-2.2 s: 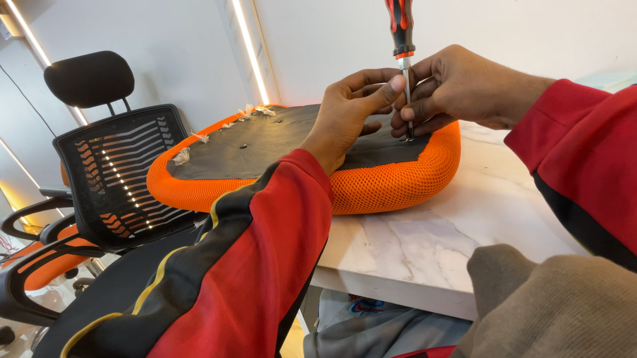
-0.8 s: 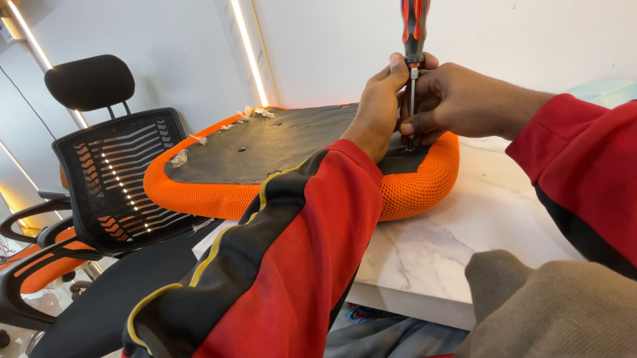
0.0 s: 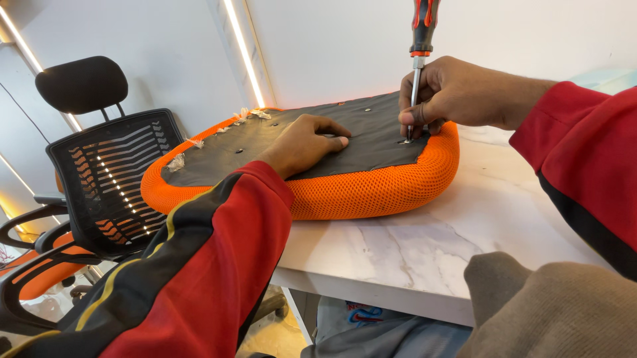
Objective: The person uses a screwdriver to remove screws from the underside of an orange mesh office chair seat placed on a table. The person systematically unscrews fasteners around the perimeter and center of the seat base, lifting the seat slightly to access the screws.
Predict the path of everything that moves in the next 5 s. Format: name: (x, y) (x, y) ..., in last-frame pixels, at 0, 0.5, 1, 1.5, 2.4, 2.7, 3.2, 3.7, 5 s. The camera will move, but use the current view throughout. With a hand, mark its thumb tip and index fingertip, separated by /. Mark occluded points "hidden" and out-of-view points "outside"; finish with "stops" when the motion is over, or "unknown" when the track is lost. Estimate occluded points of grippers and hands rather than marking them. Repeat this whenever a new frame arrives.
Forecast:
red and black screwdriver: (420, 55) (466, 41) (521, 13) (414, 70) (422, 52) (428, 53) (419, 57) (426, 58) (407, 59)
orange mesh chair seat: (301, 159) (339, 160) (370, 173) (357, 182) (336, 202) (344, 199) (353, 196) (366, 182) (396, 164)
left hand: (342, 144)/(347, 137) (415, 147)/(392, 133) (273, 177)/(292, 140) (273, 179)/(292, 151) (266, 206)/(272, 171) (285, 199)/(301, 174) (293, 194)/(300, 188) (334, 181)/(325, 174) (376, 157)/(368, 147)
right hand: (398, 118)/(409, 125) (461, 102)/(469, 103) (490, 68)/(503, 76) (366, 97)/(370, 109) (389, 106)/(394, 110) (405, 99)/(408, 104) (375, 99)/(380, 109) (382, 97)/(389, 106) (380, 110)/(390, 119)

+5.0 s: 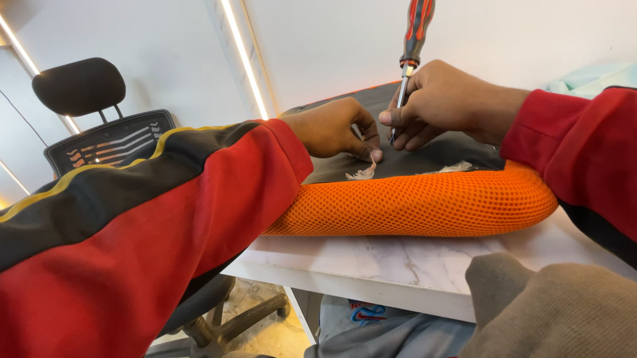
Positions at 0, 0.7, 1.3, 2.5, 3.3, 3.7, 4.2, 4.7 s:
red and black screwdriver: (409, 64) (418, 62) (415, 61) (399, 65) (390, 66) (387, 71) (414, 68) (414, 69)
orange mesh chair seat: (398, 169) (431, 170) stops
left hand: (378, 162)/(370, 152) (411, 158)/(397, 145) (409, 157)/(403, 151) (386, 54)/(411, 48) (406, 68)/(388, 59) (415, 164)/(417, 150) (412, 162)/(398, 144) (413, 164)/(396, 144)
right hand: (383, 115)/(392, 123) (399, 112)/(408, 119) (394, 118)/(403, 123) (390, 137)/(403, 135) (392, 117)/(391, 118) (394, 110)/(383, 112) (412, 105)/(394, 101) (406, 107)/(398, 103)

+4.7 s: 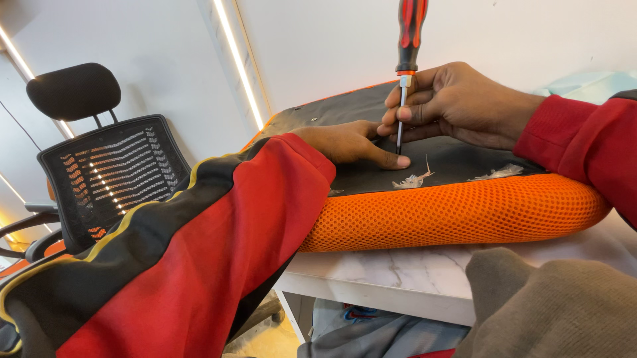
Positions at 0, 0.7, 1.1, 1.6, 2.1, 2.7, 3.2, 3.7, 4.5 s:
red and black screwdriver: (406, 73) (389, 72) (389, 73) (394, 70) (402, 69) (386, 71) (386, 71) (389, 72) (393, 72)
right hand: (399, 109)/(391, 105) (392, 105)/(380, 101) (392, 113)/(384, 108) (393, 107)/(383, 102) (383, 121)/(377, 117) (387, 103)/(384, 110) (383, 109)/(382, 114) (386, 120)/(381, 114) (392, 114)/(389, 106)

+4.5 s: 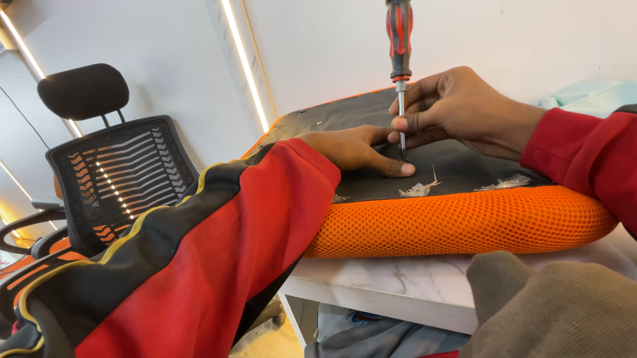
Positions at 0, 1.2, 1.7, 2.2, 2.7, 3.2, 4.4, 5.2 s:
red and black screwdriver: (400, 79) (393, 78) (368, 86) (351, 89) (346, 92) (347, 91) (338, 92) (346, 89)
orange mesh chair seat: (423, 177) (419, 177) (391, 180) (371, 180) (364, 181) stops
small black screw: (404, 158) (402, 158) (382, 165) (363, 163) (362, 167) (361, 167) (348, 167) (351, 165)
left hand: (409, 174)/(399, 148) (409, 175)/(398, 147) (385, 178)/(381, 157) (362, 177)/(363, 152) (361, 180)/(356, 158) (363, 178)/(362, 153) (354, 179)/(351, 155) (352, 179)/(347, 153)
right hand: (398, 120)/(395, 113) (392, 124)/(389, 122) (369, 126)/(366, 128) (349, 131)/(348, 128) (354, 130)/(345, 122) (348, 133)/(347, 127) (334, 130)/(334, 133) (344, 125)/(339, 119)

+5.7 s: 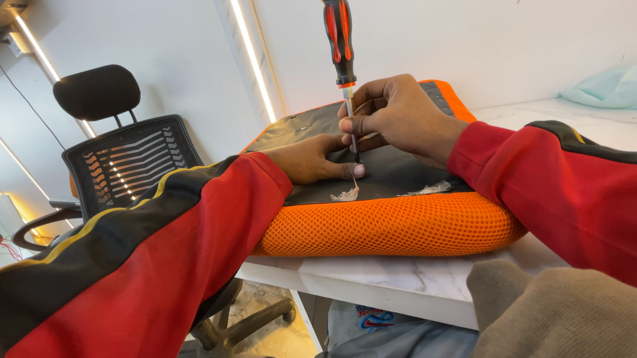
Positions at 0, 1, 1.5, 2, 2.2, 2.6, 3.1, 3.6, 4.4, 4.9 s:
red and black screwdriver: (346, 85) (359, 77) (367, 76) (366, 76) (361, 76) (365, 73) (365, 74) (361, 74) (368, 74) (363, 77)
orange mesh chair seat: (365, 176) (376, 167) stops
left hand: (363, 171)/(360, 149) (377, 170)/(380, 142) (377, 171)/(375, 142) (378, 170)/(372, 144) (372, 169)/(376, 144) (372, 167)/(370, 146) (372, 167)/(373, 148) (373, 167)/(367, 147) (374, 166)/(370, 146) (373, 171)/(372, 146)
right hand: (344, 120)/(345, 117) (362, 111)/(352, 108) (364, 114)/(351, 107) (363, 117)/(358, 111) (361, 116)/(351, 114) (359, 121)/(358, 118) (353, 118)/(352, 120) (359, 115)/(353, 113) (359, 115)/(364, 114) (361, 117)/(357, 111)

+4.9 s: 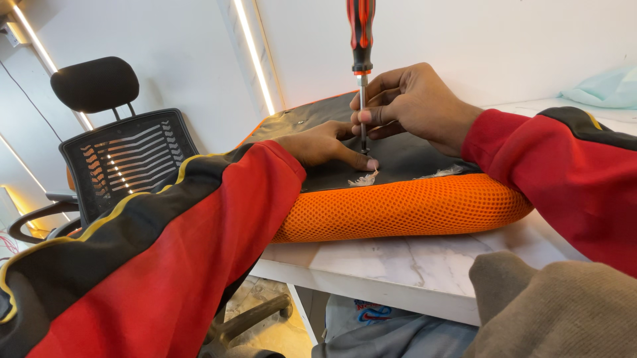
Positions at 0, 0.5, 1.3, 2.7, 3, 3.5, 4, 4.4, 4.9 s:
red and black screwdriver: (362, 72) (359, 68) (347, 71) (355, 70) (356, 69) (363, 67) (365, 67) (368, 68) (381, 61)
left hand: (372, 167)/(371, 142) (371, 164)/(368, 141) (358, 163)/(361, 153) stops
right hand: (361, 112)/(356, 106) (357, 121)/(359, 116) (353, 110)/(347, 111) (352, 112)/(351, 109) (357, 104)/(348, 104) (359, 106)/(348, 106) (360, 109)/(353, 104) (359, 112)/(356, 106) (367, 100)/(360, 98)

